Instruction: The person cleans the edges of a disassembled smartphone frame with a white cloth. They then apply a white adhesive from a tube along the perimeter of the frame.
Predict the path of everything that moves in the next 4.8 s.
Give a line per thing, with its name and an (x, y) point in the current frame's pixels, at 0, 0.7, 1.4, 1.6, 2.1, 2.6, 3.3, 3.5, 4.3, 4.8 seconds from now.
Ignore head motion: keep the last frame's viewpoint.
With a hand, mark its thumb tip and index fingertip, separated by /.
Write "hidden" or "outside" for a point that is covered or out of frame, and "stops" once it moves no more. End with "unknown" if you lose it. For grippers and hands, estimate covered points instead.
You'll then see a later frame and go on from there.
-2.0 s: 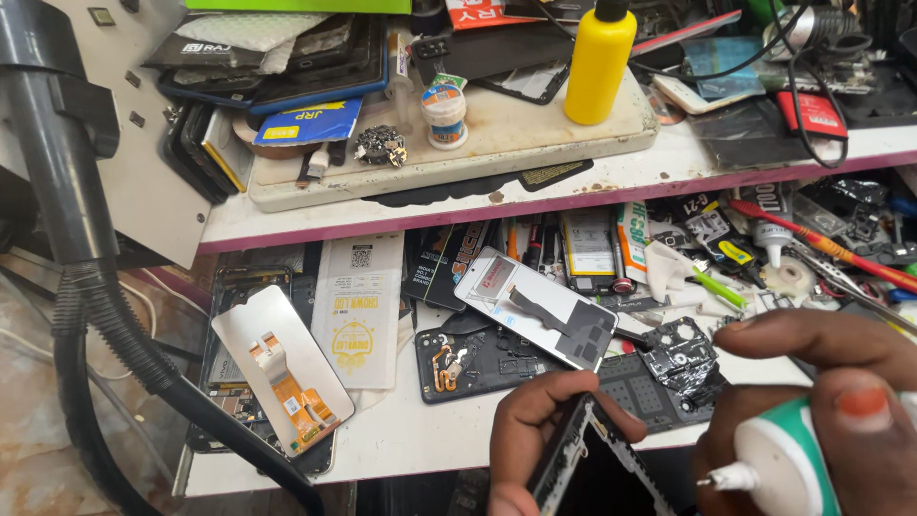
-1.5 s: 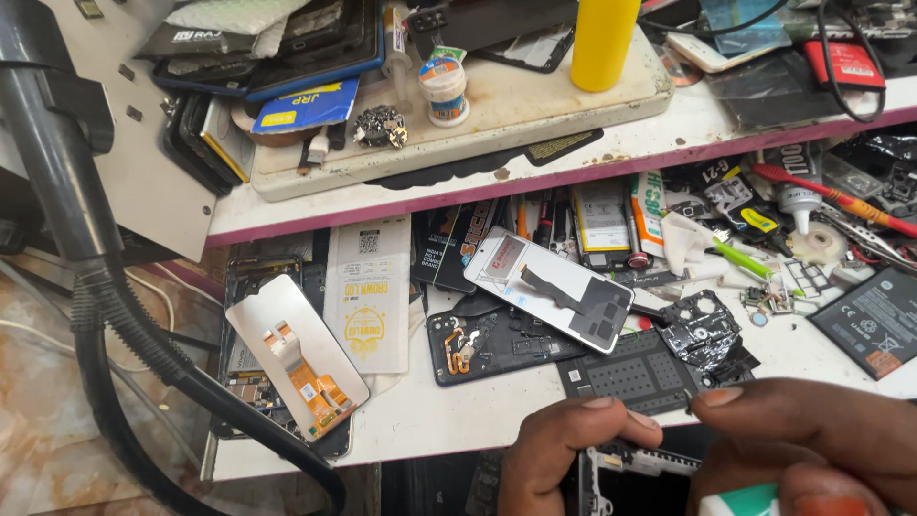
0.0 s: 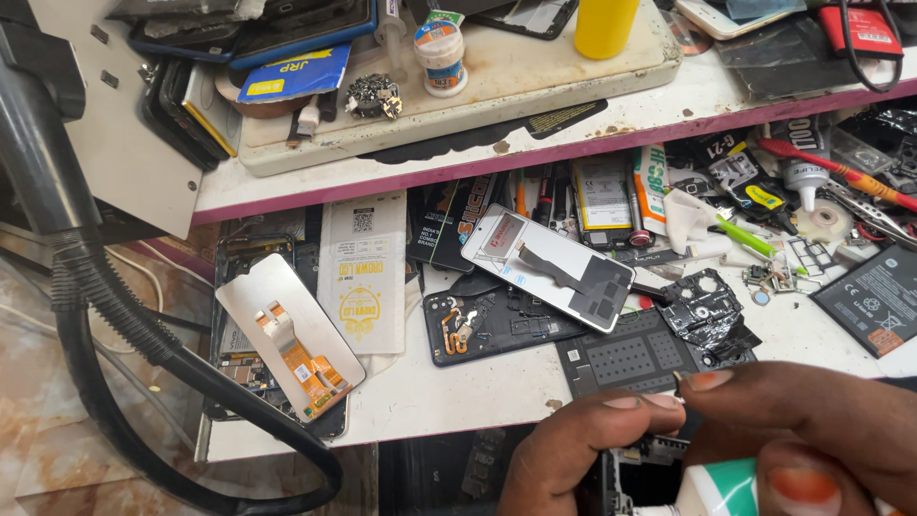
black smartphone frame: (639, 479) (633, 478) (634, 478) (632, 479) (627, 479) (625, 479) (623, 479) (622, 480) (614, 478) (610, 476)
white, green and orange glue tube: (726, 490) (712, 492) (709, 493) (706, 494) (702, 496) (697, 500) (691, 503) (691, 503) (685, 502) (683, 505)
left hand: (657, 496)/(638, 418) (655, 496)/(644, 424) (649, 488)/(627, 414) (639, 478)/(624, 412) (627, 468)/(624, 413) (618, 457)/(619, 411) (601, 451)/(613, 419) (595, 443)/(607, 414) (581, 399)/(613, 393) (576, 400)/(608, 394)
right hand: (747, 466)/(707, 401) (751, 497)/(707, 418) (729, 474)/(694, 407) (727, 476)/(694, 406) (731, 501)/(695, 405) (726, 494)/(691, 400) (720, 489)/(685, 398) (720, 487)/(685, 397) (717, 485)/(680, 395) (711, 485)/(674, 397)

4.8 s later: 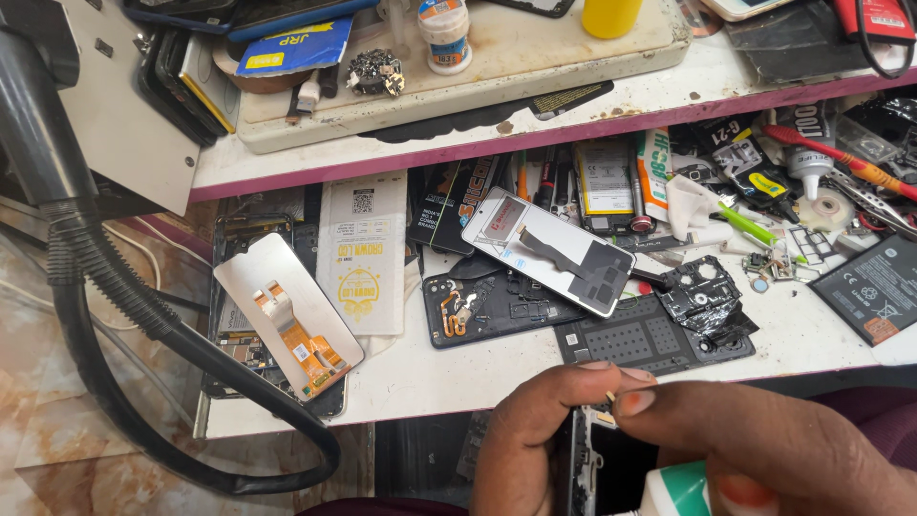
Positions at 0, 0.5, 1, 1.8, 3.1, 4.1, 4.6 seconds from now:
left hand: (577, 385)/(610, 380) (579, 392)/(609, 383) (578, 401)/(598, 377) (593, 416)/(595, 368) (600, 419)/(604, 371) (594, 373)/(639, 385) (596, 378)/(633, 372)
right hand: (709, 473)/(676, 385) (707, 470)/(673, 383) (707, 468)/(673, 382) (705, 463)/(672, 380) (707, 456)/(671, 377) (712, 459)/(669, 383) (720, 447)/(667, 381)

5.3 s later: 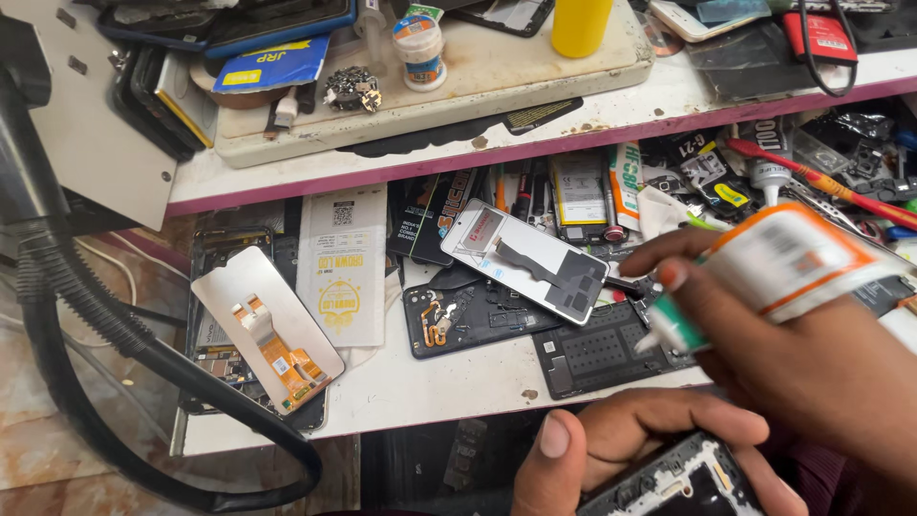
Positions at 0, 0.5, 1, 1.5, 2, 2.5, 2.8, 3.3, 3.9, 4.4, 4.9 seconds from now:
black smartphone frame: (673, 487) (643, 473) (629, 470) (628, 464) (633, 472) (632, 475) (645, 474) (642, 476) (640, 467) (585, 450) (566, 444)
white, green and orange glue tube: (767, 272) (783, 352) (785, 269) (830, 364) (822, 399) (837, 443) (710, 290) (771, 318) (643, 398) (577, 350) (539, 342)
small white pin cap of the green tube: hidden hidden hidden hidden hidden hidden hidden hidden hidden (736, 283) (709, 292)
left hand: (545, 408)/(727, 441) (520, 399)/(680, 408) (507, 396)/(608, 320) (516, 381)/(604, 328) (529, 387)/(614, 333) (532, 386)/(610, 335) (535, 397)/(610, 322) (570, 401)/(671, 410) (564, 398)/(675, 411) (494, 391)/(606, 351) (462, 385)/(576, 337)
right hand: (669, 260)/(649, 270) (815, 268)/(744, 261) (698, 257)/(691, 238) (725, 306)/(700, 283) (717, 319)/(695, 325) (700, 322)/(718, 343) (664, 328)/(669, 308) (709, 330)/(677, 280) (715, 249)/(705, 259) (725, 266)/(732, 253) (723, 295)/(717, 271)

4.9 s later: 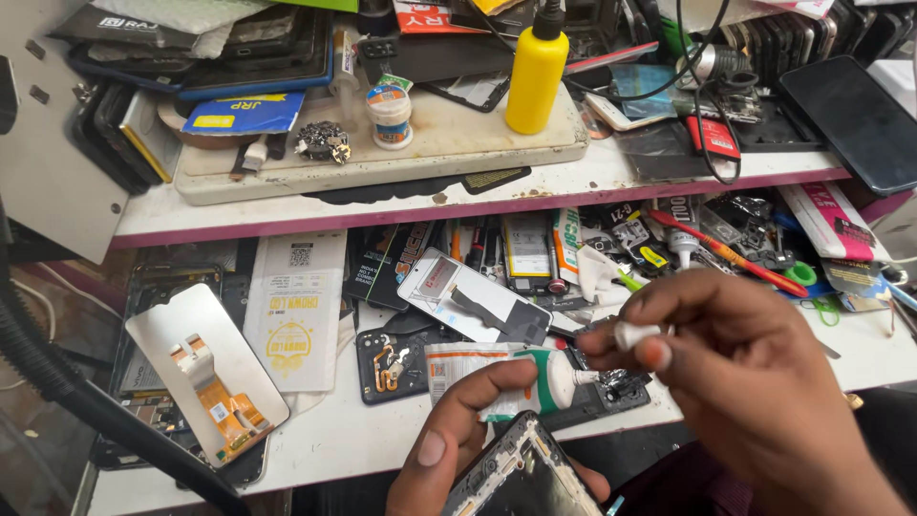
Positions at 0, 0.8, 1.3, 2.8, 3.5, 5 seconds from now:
black smartphone frame: (523, 473) (519, 468) (516, 471) (524, 470) (532, 473) (445, 451)
white, green and orange glue tube: (499, 380) (501, 372) (489, 373) (549, 247) stops
white and dark grey adhesive tube: (681, 226) (681, 226) (681, 226) (684, 227) (536, 386) (437, 368)
small white pin cap of the green tube: (636, 335) (635, 368) (603, 373) hidden hidden hidden
small white cap of the grey tube: (685, 259) (685, 259) (685, 259) hidden (630, 369) (660, 295)
left hand: (432, 420)/(528, 376) (427, 415)/(529, 376) (424, 422)/(523, 372) (455, 406)/(515, 362) (450, 432)/(530, 375) (323, 379)/(431, 314)
right hand: (647, 338)/(641, 318) (648, 379)/(645, 356) (619, 393)/(618, 384) (690, 261)/(706, 265) (637, 358)/(659, 403) (650, 305)/(661, 291)

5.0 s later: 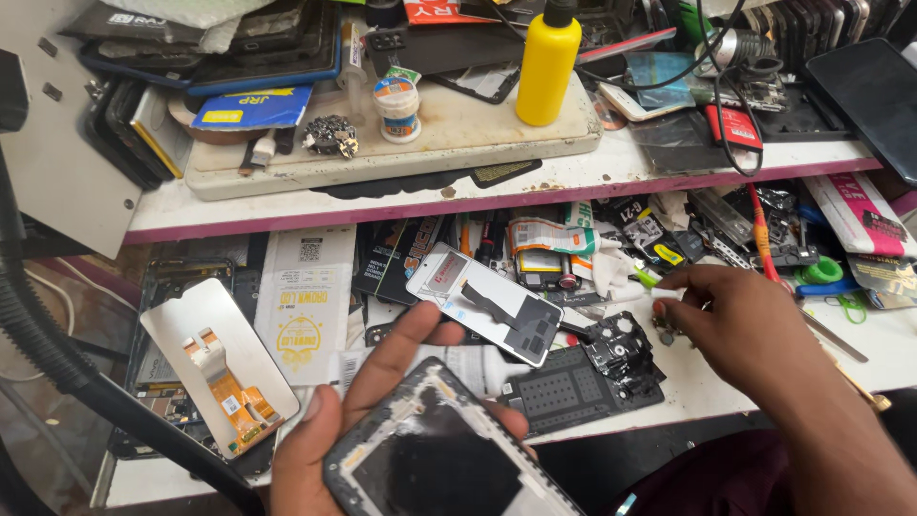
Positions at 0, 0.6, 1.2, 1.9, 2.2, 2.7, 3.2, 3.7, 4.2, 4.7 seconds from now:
black smartphone frame: (441, 451) (464, 466) (463, 469) (431, 466) (438, 469) (459, 478) (398, 472) (483, 488) (462, 449) (506, 446)
white and dark grey adhesive tube: (430, 368) (450, 383) (437, 383) (419, 373) (427, 379) (427, 380) (397, 371) (484, 380) (616, 488) (665, 461)
left hand: (320, 379)/(429, 314) (371, 385)/(478, 341) (357, 389)/(469, 336) (309, 386)/(434, 319) (323, 381)/(439, 324) (336, 409)/(451, 336) (280, 382)/(410, 308) (404, 385)/(515, 352) (351, 368)/(463, 358) (412, 398)/(516, 349)
right hand: (657, 304)/(669, 289) (564, 367)/(534, 385) (560, 399)/(562, 401) (565, 407)/(581, 392) (544, 405)/(541, 375) (551, 384)/(541, 398) (573, 497)/(554, 489) (574, 384)/(549, 414) (568, 498)/(581, 423) (629, 454)/(599, 415)

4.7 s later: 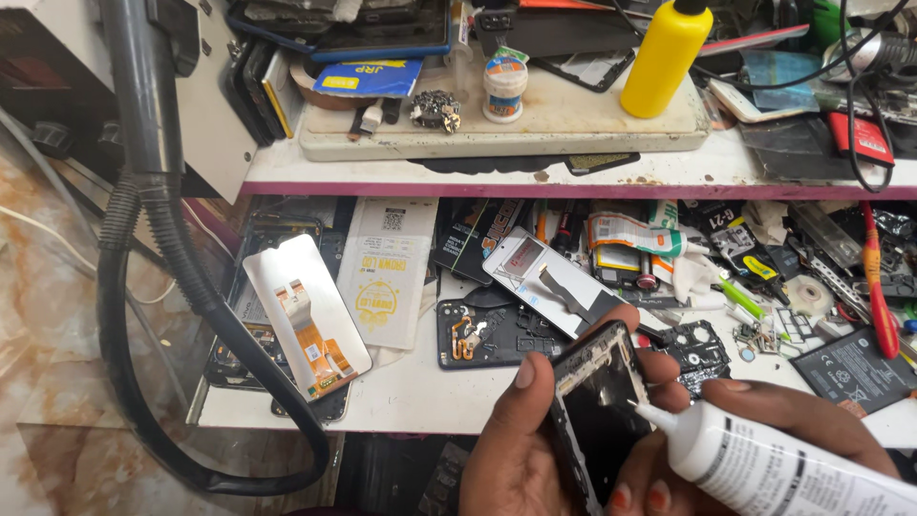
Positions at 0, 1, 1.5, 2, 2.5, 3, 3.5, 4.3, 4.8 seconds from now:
black smartphone frame: (602, 423) (595, 431) (589, 434) (590, 435) (595, 434) (596, 426) (596, 418) (604, 448) (602, 445)
white and dark grey adhesive tube: (781, 467) (722, 476) (712, 476) (706, 481) (704, 481) (692, 487) (688, 487) (720, 432) (722, 434)
left hand: (510, 360)/(616, 328) (479, 391)/(612, 336) (476, 390)/(612, 339) (478, 388)/(608, 337) (489, 381)/(614, 336) (487, 380)/(611, 339) (488, 374)/(616, 336) (510, 331)/(641, 335) (511, 332)/(636, 343)
right hand: (736, 453)/(701, 408) (741, 463)/(679, 415) (745, 467)/(675, 416) (742, 474)/(665, 419) (744, 476)/(660, 422) (749, 486)/(658, 431) (752, 492)/(656, 429) (696, 440)/(666, 362) (684, 438)/(675, 355)

